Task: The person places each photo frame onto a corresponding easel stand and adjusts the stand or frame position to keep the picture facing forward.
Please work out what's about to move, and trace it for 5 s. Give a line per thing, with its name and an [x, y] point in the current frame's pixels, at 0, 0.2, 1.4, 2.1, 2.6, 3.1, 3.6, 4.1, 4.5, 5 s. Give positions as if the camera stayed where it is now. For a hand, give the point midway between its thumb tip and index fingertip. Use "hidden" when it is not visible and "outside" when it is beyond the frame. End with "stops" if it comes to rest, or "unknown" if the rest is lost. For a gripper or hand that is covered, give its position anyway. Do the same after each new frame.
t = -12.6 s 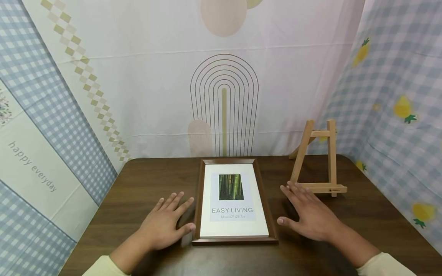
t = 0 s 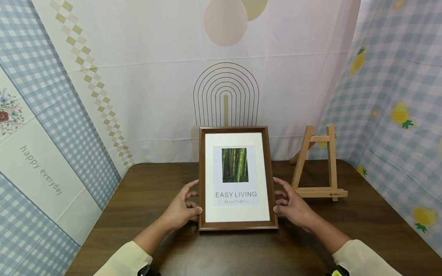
brown wooden photo frame with bamboo picture: [235, 177] [236, 176] [236, 173] [238, 170] [239, 168] [240, 167] [240, 164] [241, 162] stops
left hand: [202, 194] [202, 194] [203, 191] [204, 190] [205, 188] [205, 186] [206, 184] [207, 183] stops
right hand: [274, 192] [275, 192] [276, 188] [277, 187] [278, 184] [279, 184] [280, 182] [281, 180] stops

